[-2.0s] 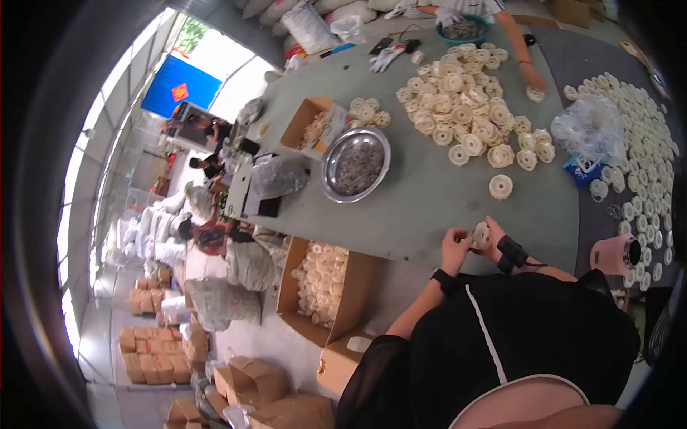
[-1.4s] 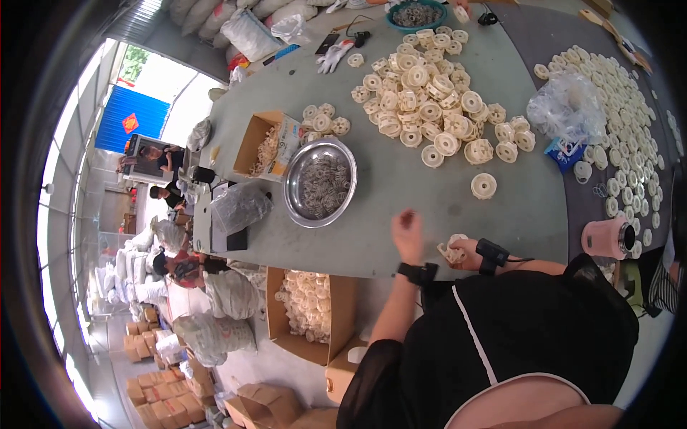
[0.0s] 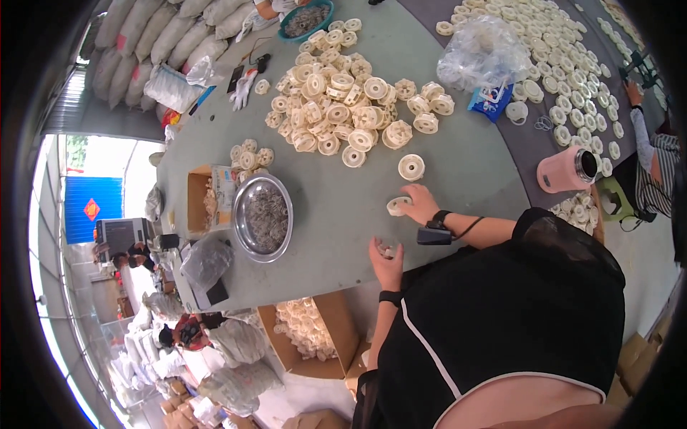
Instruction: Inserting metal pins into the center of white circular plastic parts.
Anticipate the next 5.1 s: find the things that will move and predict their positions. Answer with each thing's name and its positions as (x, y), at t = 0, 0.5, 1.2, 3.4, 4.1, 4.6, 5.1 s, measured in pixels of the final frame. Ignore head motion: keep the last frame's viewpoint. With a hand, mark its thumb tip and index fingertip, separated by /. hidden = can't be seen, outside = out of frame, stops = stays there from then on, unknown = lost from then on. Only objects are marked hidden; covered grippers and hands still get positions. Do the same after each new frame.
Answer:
white plastic wheel: (411, 166) (413, 165) (412, 246) (419, 217) (415, 212) (407, 226) (414, 235)
small star-shaped plastic insert: (386, 250) (394, 261) hidden (408, 238) (363, 260) hidden hidden
left hand: (398, 245)/(376, 238) (388, 253)/(387, 248) (409, 256)/(402, 239) (406, 247)/(401, 237) (350, 261)/(351, 257) (343, 228)/(336, 216) (412, 241)/(406, 232)
right hand: (400, 203)/(404, 192) (406, 171)/(407, 155) (406, 226)/(398, 242) (405, 224)/(399, 213) (414, 208)/(408, 198) (405, 223)/(398, 216) (412, 210)/(402, 225)

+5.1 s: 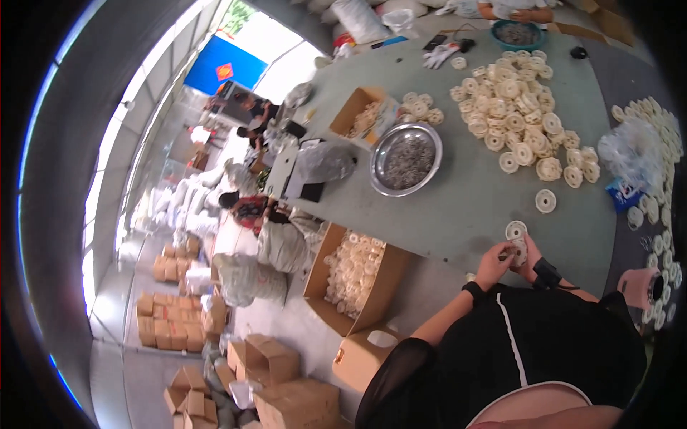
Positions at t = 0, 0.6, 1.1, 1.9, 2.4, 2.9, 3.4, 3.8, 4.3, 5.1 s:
white plastic wheel: (517, 251) (541, 223) (511, 230) stops
white plastic wheel: (545, 201) (545, 201) (530, 202) (508, 262) (516, 264) (510, 255) (512, 254) (512, 257) (515, 251) (509, 255)
left hand: (511, 256)/(511, 245) (494, 260)/(493, 255) (478, 267)/(478, 262) (504, 262)/(504, 247) (511, 263)/(512, 247) (508, 254)/(505, 241) (509, 254)/(505, 242) (506, 257)/(506, 240) (513, 255)/(508, 244) (505, 243)/(506, 246)
right hand: (524, 233)/(509, 240) (533, 224)/(543, 215) (529, 207)/(538, 188) (509, 247)/(497, 256) (518, 242)/(500, 255) (516, 239)/(501, 244) (516, 238)/(500, 243) (514, 242)/(497, 250) (525, 237)/(507, 240) (516, 239)/(512, 237)

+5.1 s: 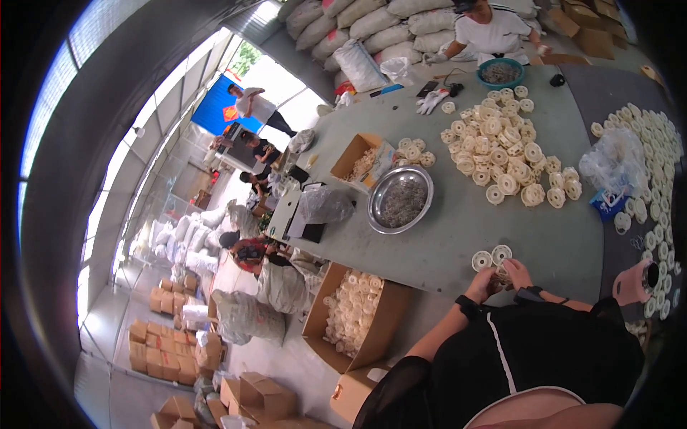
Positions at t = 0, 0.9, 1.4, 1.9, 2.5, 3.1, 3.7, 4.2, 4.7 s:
white plastic wheel: (501, 279) (507, 266) (504, 265) (503, 267) (506, 278) (507, 284) (508, 277) (506, 285) (505, 272)
left hand: (496, 266)/(498, 269) (505, 266)/(507, 266) (504, 270)/(503, 269) (505, 272)/(501, 260) (501, 279)/(501, 265) (501, 284)/(502, 276) (504, 269)/(501, 267) (503, 286)/(506, 285) (482, 261)/(483, 256)
right hand: (506, 261)/(503, 261) (511, 258)/(508, 251) (508, 261)/(503, 254) (504, 265)/(503, 255) (507, 267)/(499, 266) (504, 273)/(496, 278) (509, 265)/(503, 260) (499, 272)/(494, 277) (502, 264)/(497, 264)

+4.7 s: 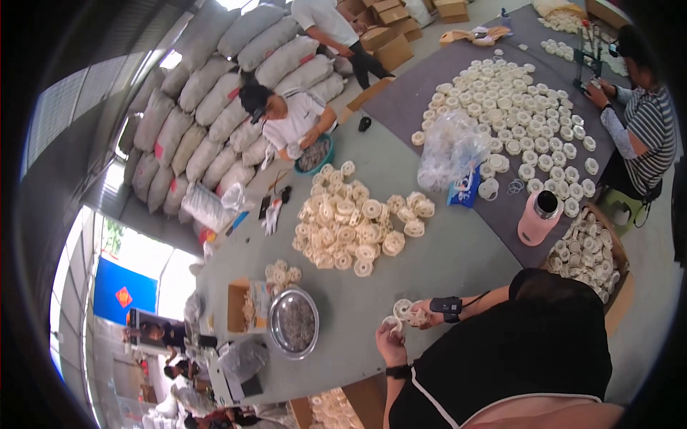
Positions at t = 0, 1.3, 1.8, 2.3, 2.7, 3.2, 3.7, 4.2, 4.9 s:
white plastic wheel: (418, 316) (396, 276) stops
white plastic wheel: (393, 243) (393, 243) (393, 243) (393, 243) (395, 243) (404, 296) (420, 318) (424, 310) (423, 320)
small star-shaped plastic insert: (395, 336) (329, 338) hidden hidden hidden hidden hidden hidden hidden
left hand: (388, 329)/(386, 325) (331, 345)/(337, 346) (265, 326)/(267, 325) (292, 332)/(292, 331) (364, 343)/(361, 339) (395, 316)/(381, 306) (421, 320)/(412, 306) (420, 318)/(412, 307) (430, 324)/(422, 317)
right hand: (410, 314)/(405, 317) (424, 282)/(427, 265) (431, 286)/(436, 269) (415, 257)/(422, 236) (396, 255)/(397, 236) (404, 290)/(399, 293) (413, 306)/(407, 321) (423, 304)/(415, 308) (420, 315)/(415, 315)

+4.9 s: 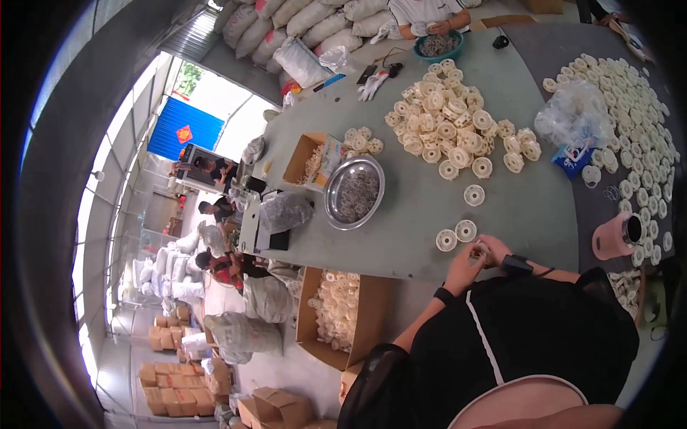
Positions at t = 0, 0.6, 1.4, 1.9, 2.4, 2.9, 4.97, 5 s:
white plastic wheel: (479, 252) (471, 241) (480, 241) (482, 241) (477, 229) (479, 225) (433, 219) (433, 219)
white plastic wheel: (482, 167) (482, 167) (482, 167) (482, 167) (482, 167) (482, 167) (480, 189) (480, 189)
small star-shaped plastic insert: hidden hidden (442, 249) (358, 214) (344, 206) hidden hidden hidden
left hand: (484, 260)/(481, 249) (473, 255)/(468, 246) (450, 247)/(444, 241) (352, 210)/(354, 210) (335, 198)/(342, 203) (303, 169)/(311, 168) (470, 260)/(481, 242) (471, 261)/(483, 245)
right hand: (478, 246)/(473, 243) (483, 227)/(468, 227) (489, 228)/(470, 232) (495, 232)/(478, 234) (494, 219)/(486, 221) (490, 221)/(493, 219) (483, 203)/(483, 198) (482, 203)/(483, 199)

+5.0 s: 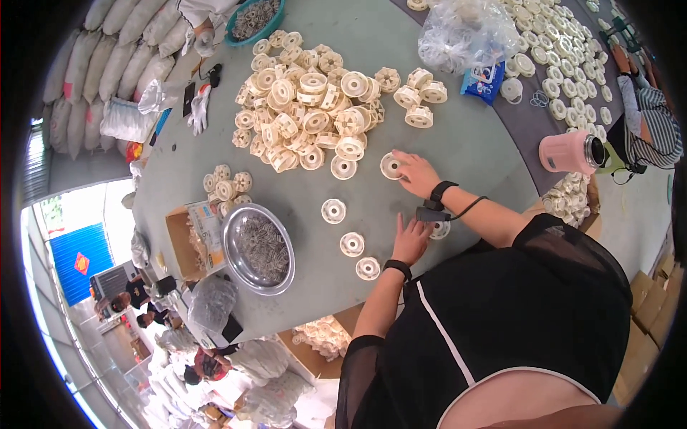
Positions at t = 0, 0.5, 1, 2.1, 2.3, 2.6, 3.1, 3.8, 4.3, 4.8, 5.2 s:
white plastic wheel: (393, 165) (415, 174) (388, 222) (378, 254) (380, 252) (382, 243) (385, 227) (394, 222) (375, 217) (379, 216) (378, 203)
small star-shaped plastic insert: hidden hidden hidden hidden hidden hidden (358, 250) (266, 259) (260, 261) hidden hidden
left hand: (424, 241)/(427, 221) (421, 238)/(423, 217) (375, 260)/(358, 241) (370, 263)/(360, 250) (372, 261)/(363, 246) (376, 258)/(370, 245) (361, 254)/(352, 242) (264, 262)/(253, 260) (257, 264)/(258, 264) (195, 260)/(190, 260) (289, 255)/(282, 247)
right hand: (404, 180)/(402, 175) (427, 176)/(422, 175) (404, 216)/(390, 222) (376, 227)/(364, 243) (376, 227)/(366, 242) (383, 215)/(365, 231) (393, 206)/(372, 217) (403, 203)/(383, 216) (370, 222)/(374, 203) (375, 226)/(382, 203) (405, 139)/(425, 123)

